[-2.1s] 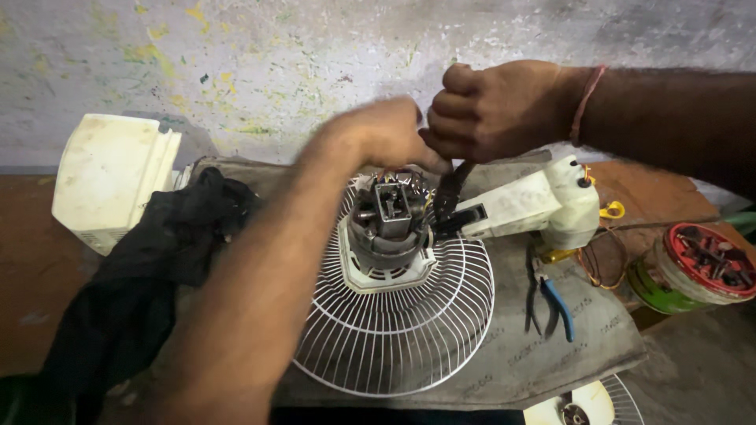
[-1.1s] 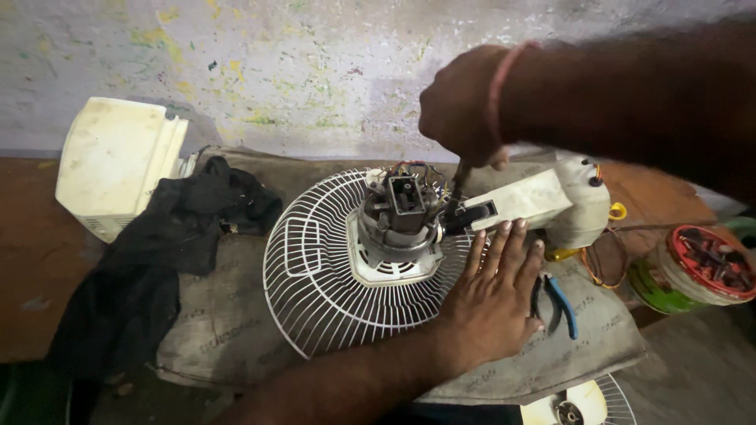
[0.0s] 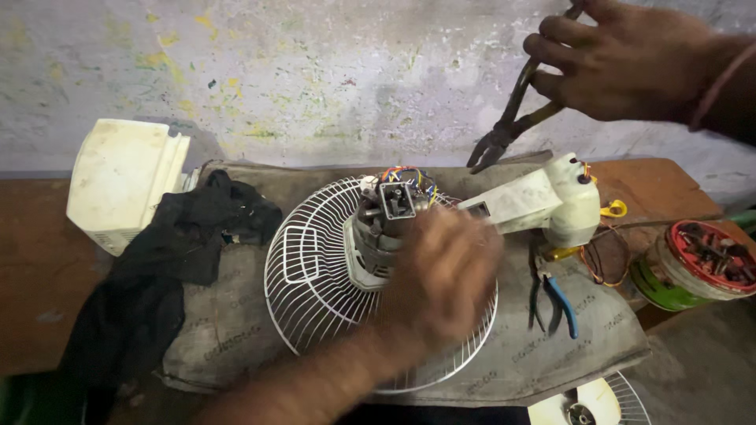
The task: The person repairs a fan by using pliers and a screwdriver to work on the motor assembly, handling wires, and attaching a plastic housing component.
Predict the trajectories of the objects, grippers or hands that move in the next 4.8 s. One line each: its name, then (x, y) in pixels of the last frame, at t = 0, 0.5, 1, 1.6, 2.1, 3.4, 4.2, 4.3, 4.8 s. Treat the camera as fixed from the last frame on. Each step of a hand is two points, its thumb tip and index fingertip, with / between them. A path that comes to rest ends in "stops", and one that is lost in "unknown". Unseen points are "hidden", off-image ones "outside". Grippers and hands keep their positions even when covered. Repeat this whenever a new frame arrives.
large dark-handled pliers: (510, 123) (490, 153) (478, 157) (468, 154) (479, 158) (628, 219) (599, 282) (594, 275) hidden
fan motor assembly with white grille and arm: (385, 241) (398, 240) (403, 244) (403, 243) stops
left hand: (493, 268)/(492, 240) (458, 211)/(451, 216) (449, 213)/(449, 209) (457, 203)/(450, 203) (456, 198)/(450, 195) (491, 302)/(468, 247) (498, 287)/(477, 239) (497, 309)/(483, 267) (470, 348)/(471, 313)
right hand: (574, 89)/(541, 65) (545, 139)/(507, 111) (528, 144)/(490, 122) (497, 134)/(465, 111) (506, 148)/(495, 128) (644, 268)/(638, 269) (591, 305)/(615, 297) (585, 289)/(613, 286) (548, 227)/(604, 204)

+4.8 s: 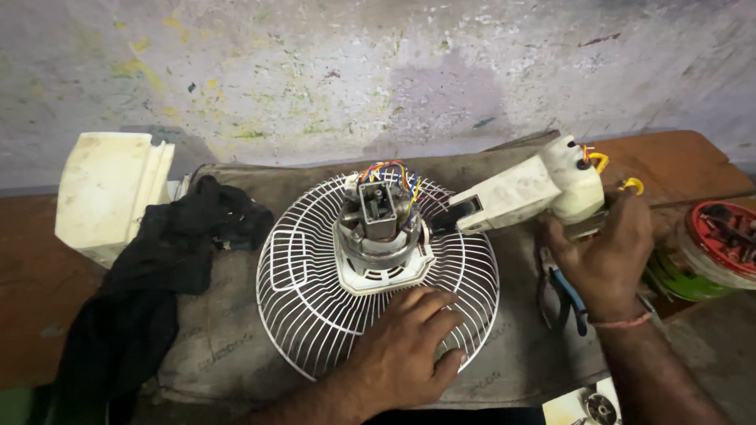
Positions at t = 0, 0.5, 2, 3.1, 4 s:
left hand: (460, 357)/(461, 318) (460, 354)/(461, 314) (460, 360)/(462, 320) (269, 282)/(259, 257) (262, 284)/(251, 262)
right hand: (547, 215)/(609, 187) (547, 214)/(593, 203) (554, 208)/(598, 198) (563, 201)/(541, 140) (581, 100)/(645, 46)

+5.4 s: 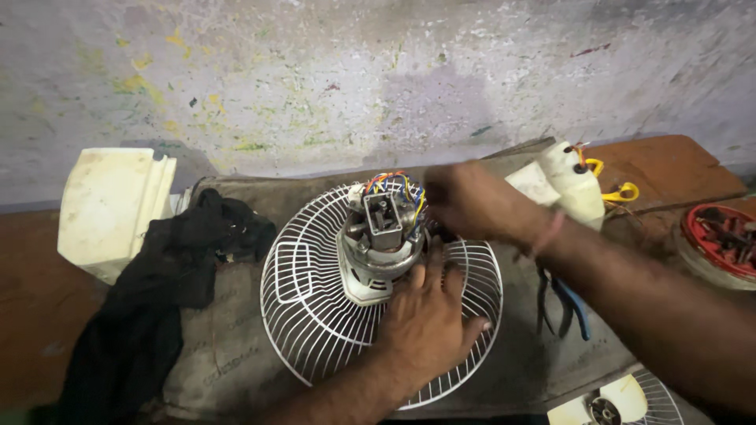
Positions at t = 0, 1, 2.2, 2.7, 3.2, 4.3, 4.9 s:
left hand: (485, 325)/(452, 261) (438, 299)/(438, 265) (420, 317)/(427, 299) (404, 341)/(408, 328) (397, 346)/(398, 331) (385, 350)/(387, 333) (262, 294)/(260, 278)
right hand: (432, 207)/(434, 197) (442, 278)/(441, 255) (463, 276)/(469, 241) (459, 257)/(437, 235) (444, 245)/(423, 229) (540, 160)/(538, 162) (603, 274)/(612, 261)

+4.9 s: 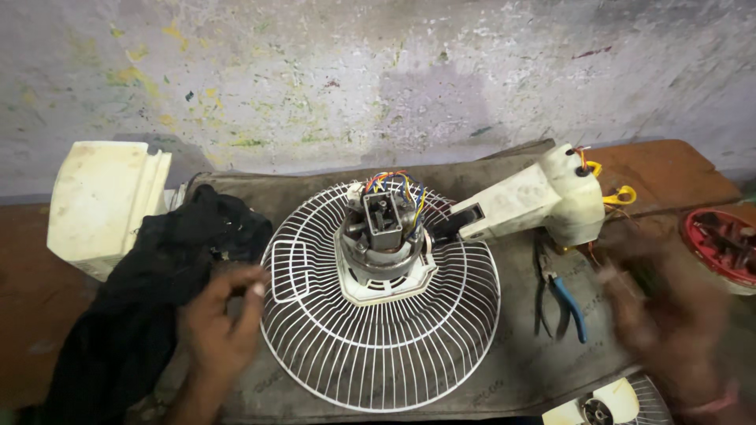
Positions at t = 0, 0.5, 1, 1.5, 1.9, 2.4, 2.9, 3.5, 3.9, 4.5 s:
black cloth: (142, 281) (142, 281) (142, 281) (142, 281) (142, 281) (142, 281) (140, 274) (151, 272) (165, 258) (159, 290)
left hand: (257, 288)/(255, 272) (260, 272)/(257, 262) (228, 268)/(227, 257) (204, 274)/(205, 261) (203, 274)/(198, 262) (213, 283)/(209, 270) (216, 268)/(212, 257) (231, 264)/(224, 250) (224, 255)/(219, 251) (191, 213)/(185, 217)
right hand: (600, 268)/(610, 255) (434, 290)/(437, 272) (535, 296)/(552, 279) (533, 286)/(553, 276) (536, 284)/(560, 278) (539, 284)/(555, 280) (538, 286)/(555, 288) (539, 281)/(560, 272) (539, 280)/(560, 267) (540, 283)/(559, 280)

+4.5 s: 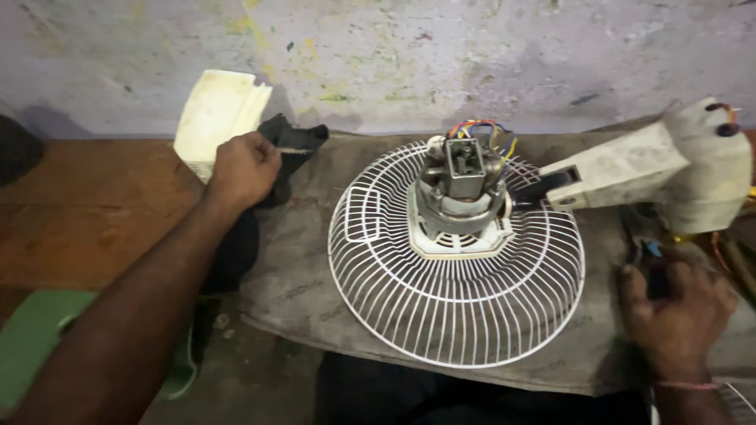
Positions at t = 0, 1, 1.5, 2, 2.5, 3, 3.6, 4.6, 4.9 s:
black cloth: (242, 210) (236, 183) (257, 171) (260, 200) (271, 203) stops
thin copper wire: hidden hidden hidden hidden (227, 117) (303, 163) hidden hidden (498, 322)
left hand: (274, 154)/(269, 157) (282, 208)/(281, 201) (269, 201)/(276, 192) (250, 163)/(247, 155) (239, 157)/(236, 154) (275, 181)/(282, 147) (248, 147)/(243, 164) (469, 243)/(495, 252) (490, 259)/(503, 259)
right hand: (632, 274)/(659, 274) (627, 273)/(655, 275) (631, 271)/(662, 262) (629, 271)/(656, 262) (631, 268)/(663, 258) (629, 270)/(660, 258) (631, 270)/(665, 259) (528, 382)/(519, 323) (509, 359)/(498, 332)

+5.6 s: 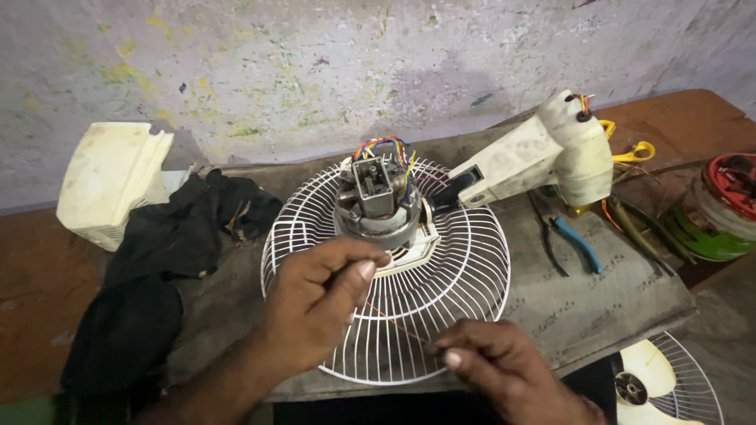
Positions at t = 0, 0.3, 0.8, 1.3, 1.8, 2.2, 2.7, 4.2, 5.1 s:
thin copper wire: (399, 323) (454, 284) (434, 288) (450, 298) (460, 298) (445, 307) (425, 319) (406, 328) (387, 321)
left hand: (368, 273)/(386, 264) (362, 276)/(373, 269) (387, 305)/(394, 301) (407, 330)/(406, 320) (409, 326)/(380, 336) (398, 333)/(387, 326) (412, 309)/(412, 282) (392, 295)/(398, 283) (359, 281)/(364, 282)
right hand: (451, 360)/(435, 359) (522, 313)/(515, 311) (499, 284)/(495, 278) (505, 282)/(483, 282) (551, 267)/(524, 273) (468, 359)/(460, 325) (448, 331)/(446, 320) (420, 350)/(411, 335) (408, 345)/(398, 330)

